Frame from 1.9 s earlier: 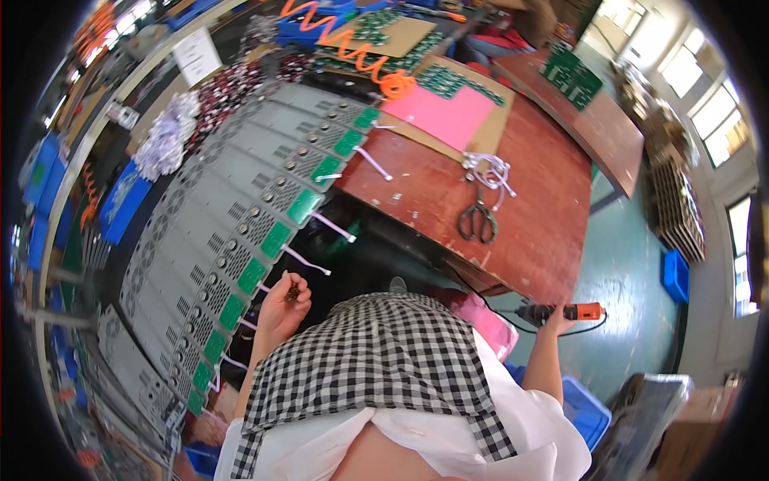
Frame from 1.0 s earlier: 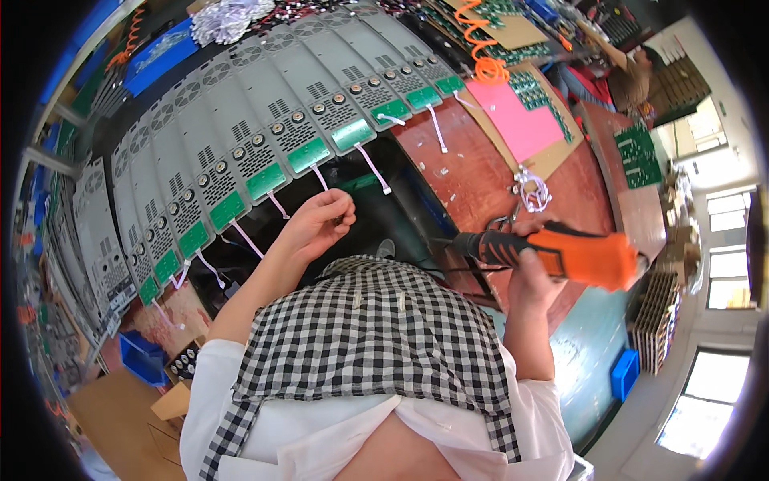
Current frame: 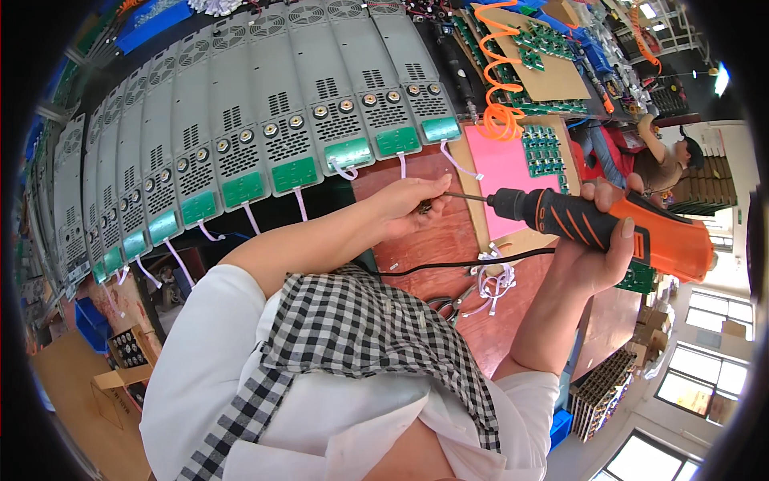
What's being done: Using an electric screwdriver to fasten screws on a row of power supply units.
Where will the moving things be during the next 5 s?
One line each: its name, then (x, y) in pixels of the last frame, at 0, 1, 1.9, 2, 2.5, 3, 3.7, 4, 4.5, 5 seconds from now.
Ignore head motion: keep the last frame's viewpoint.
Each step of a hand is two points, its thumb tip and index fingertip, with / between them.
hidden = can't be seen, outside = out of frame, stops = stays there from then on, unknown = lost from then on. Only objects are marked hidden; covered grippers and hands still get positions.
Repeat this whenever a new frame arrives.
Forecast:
orange and black electric screwdriver: (604, 226) (550, 132) (554, 132) (565, 150) (563, 186) (561, 189) (558, 190) (559, 191) (559, 189) (545, 146)
handful of small brass screws: (423, 207) (435, 167) (436, 162) (436, 169) (438, 182) (436, 186) (432, 186) (430, 185) (430, 183) (433, 180)
left hand: (445, 176)/(445, 196) (426, 137)/(440, 148) (428, 137)/(440, 143) (434, 143)/(444, 150) (440, 163)/(445, 167) (441, 168)/(451, 170) (439, 169)/(448, 171) (438, 168)/(443, 171) (438, 163)/(444, 172) (431, 150)/(449, 166)
right hand: (628, 225)/(648, 193) (542, 116)/(562, 109) (542, 115)/(567, 107) (558, 138)/(585, 129) (566, 176)/(588, 166) (565, 178)/(588, 170) (565, 181)/(589, 172) (568, 184)/(589, 174) (570, 181)/(589, 172) (543, 128)/(561, 124)

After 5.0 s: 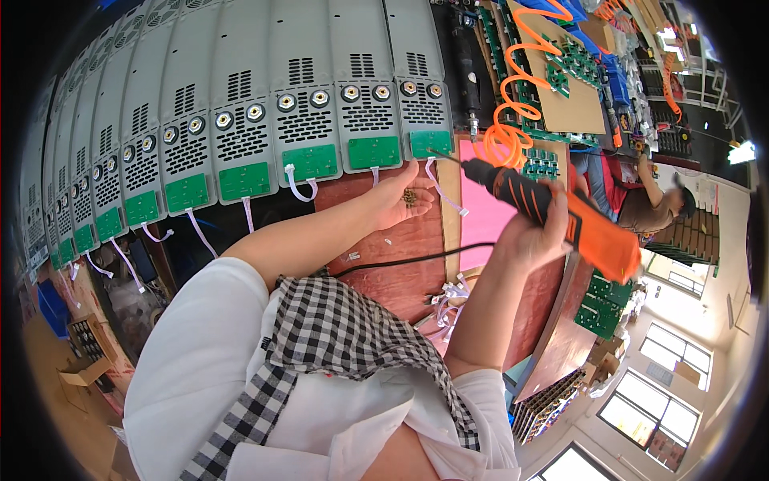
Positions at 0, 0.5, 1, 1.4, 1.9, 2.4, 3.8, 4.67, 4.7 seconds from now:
orange and black electric screwdriver: (555, 214) (533, 154) (518, 129) (522, 129) (539, 278) (534, 286) (519, 196) (508, 164) (508, 164)
handful of small brass screws: (410, 198) hidden hidden hidden (383, 224) (374, 223) (366, 189) stops
left hand: (414, 162)/(431, 186) (414, 153)/(421, 167) (414, 155)/(422, 167) (415, 157)/(423, 169) (397, 207)/(406, 209) (383, 202)/(390, 206) (361, 152)/(372, 170) (352, 152)/(374, 168) (352, 152)/(374, 168)
right hand: (560, 194)/(582, 190) (518, 128)/(544, 124) (490, 103)/(512, 96) (498, 103)/(520, 93) (550, 271)/(571, 248) (546, 281)/(570, 254) (515, 175)/(544, 163) (482, 139)/(508, 129) (482, 138)/(508, 128)

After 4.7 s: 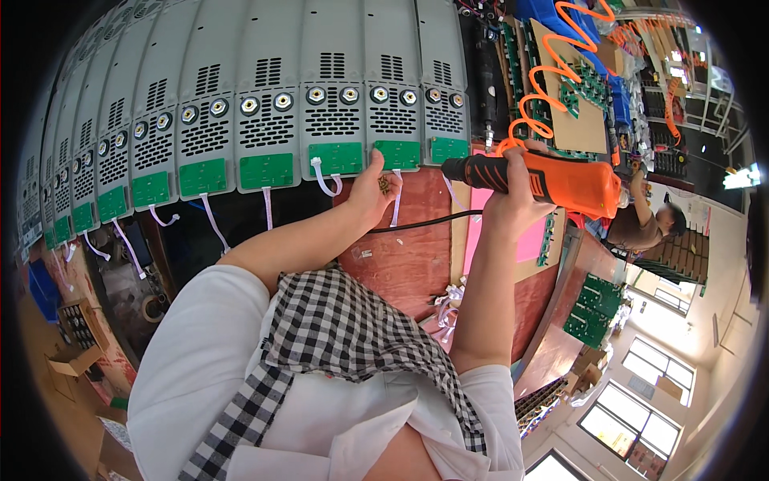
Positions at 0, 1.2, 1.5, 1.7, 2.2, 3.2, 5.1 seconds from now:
orange and black electric screwdriver: (532, 179) (531, 264) (528, 261) (529, 239) (510, 156) (521, 266) (490, 199)
handful of small brass screws: (384, 185) (380, 213) (380, 213) (378, 201) (382, 199) hidden (325, 207)
left hand: (374, 151)/(394, 169) (393, 192)/(399, 199) (393, 189)/(399, 201) (381, 170)/(396, 189) (379, 155)/(388, 186) (370, 217)/(378, 222) (327, 176)/(341, 188)
right hand: (511, 154)/(535, 147) (541, 260)/(563, 232) (538, 256)/(560, 228) (532, 225)/(557, 204) (494, 130)/(516, 118) (533, 260)/(557, 230) (479, 179)/(513, 158)

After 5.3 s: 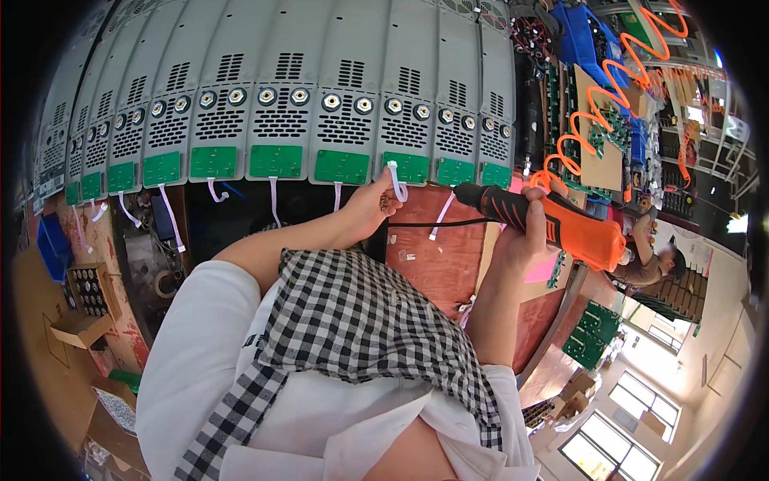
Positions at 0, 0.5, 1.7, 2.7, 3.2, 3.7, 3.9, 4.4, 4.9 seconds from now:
orange and black electric screwdriver: (541, 220) (531, 203) (542, 258) (543, 253) (534, 204) (510, 152) (493, 144) (544, 234) (516, 285)
handful of small brass screws: (386, 202) (388, 200) (375, 210) (374, 207) (378, 211) (389, 205) (389, 205) (383, 212) (349, 227)
left hand: (388, 170)/(400, 185) (385, 168)/(397, 182) (390, 187)/(391, 189) (390, 180)/(391, 190) (379, 169)/(395, 204) (381, 163)/(396, 193) (380, 163)/(393, 191) (392, 184)/(399, 200) (361, 204)/(366, 210)
right hand: (534, 202)/(558, 190) (511, 187)/(539, 172) (550, 255)/(579, 221) (554, 253)/(584, 223) (524, 187)/(560, 167) (487, 131)/(508, 115) (455, 127)/(483, 110) (537, 220)/(578, 198) (518, 286)/(546, 258)

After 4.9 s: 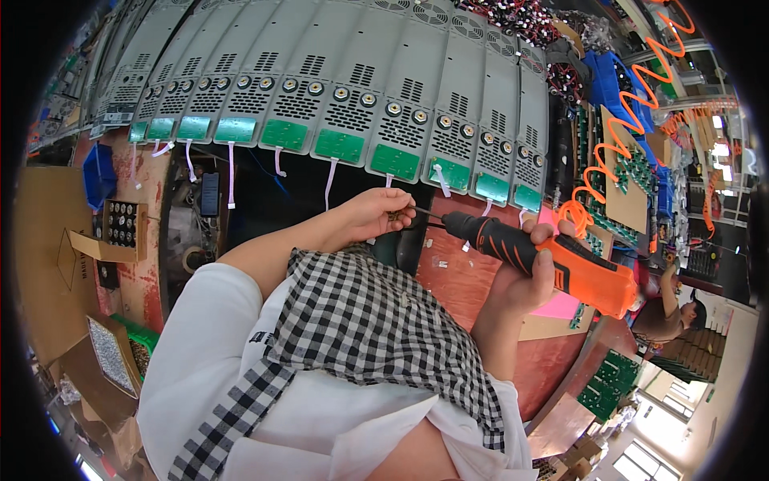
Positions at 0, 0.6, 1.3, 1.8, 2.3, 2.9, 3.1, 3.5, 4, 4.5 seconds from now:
orange and black electric screwdriver: (543, 256) (527, 239) (497, 225) (516, 202) (503, 189) (507, 191) (485, 198) (466, 197) (478, 192) (483, 165)
handful of small brass screws: (394, 216) (377, 207) (370, 202) (380, 196) (380, 195) (380, 198) (364, 207) (356, 191) (348, 187) (363, 192)
left hand: (408, 198)/(411, 204) (392, 190)/(397, 193) (382, 178)/(389, 199) (391, 165)/(388, 184) (383, 161)/(389, 182) (387, 159)/(392, 183) (379, 179)/(383, 191) (368, 170)/(369, 178) (365, 165)/(367, 172) (371, 159)/(385, 183)
right hand: (544, 252)/(569, 234) (531, 232)/(559, 211) (501, 212)/(530, 191) (507, 181)/(539, 171) (477, 170)/(519, 161) (490, 173)/(525, 155) (476, 184)/(510, 155) (464, 179)/(503, 150) (481, 176)/(523, 149) (472, 144)/(504, 123)

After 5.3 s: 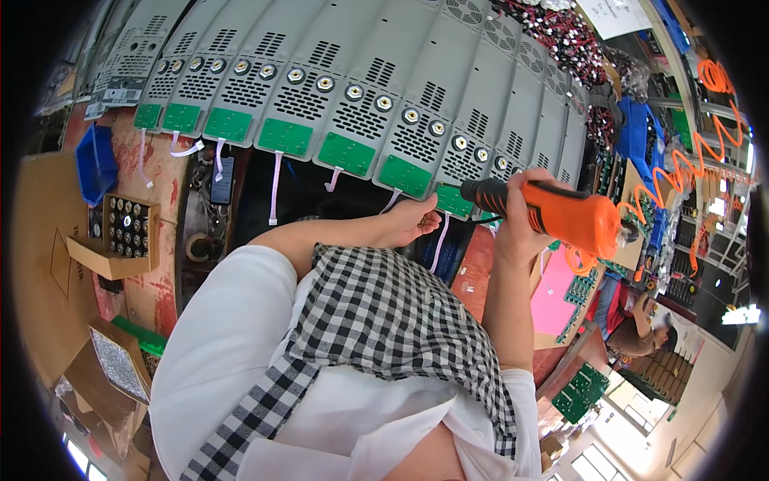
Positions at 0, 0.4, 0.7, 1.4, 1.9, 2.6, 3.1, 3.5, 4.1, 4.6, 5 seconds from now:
orange and black electric screwdriver: (538, 209) (566, 240) (559, 280) (544, 269) (533, 261) (545, 237) (540, 227) (533, 218) (541, 234) (556, 230) (552, 223)
handful of small brass screws: (424, 224) (417, 227) (409, 230) (382, 217) (382, 213) (391, 201) (391, 198) (389, 201) (385, 206) (388, 191) (390, 190)
left hand: (434, 195)/(437, 209) (439, 197)/(441, 210) (420, 210)/(425, 218) (404, 196)/(403, 208) (395, 186)/(402, 210) (403, 168)/(398, 192) (400, 161)/(405, 184) (401, 160)/(407, 181) (401, 187)/(408, 191) (409, 170)/(410, 177) (404, 158)/(412, 179)
right hand: (511, 188)/(547, 180) (553, 227)/(581, 209) (561, 282)/(597, 254) (553, 277)/(576, 239) (538, 256)/(562, 226) (546, 220)/(564, 205) (528, 213)/(559, 204) (511, 202)/(547, 190) (534, 225)/(578, 205) (564, 224)/(592, 205) (552, 215)/(587, 197)

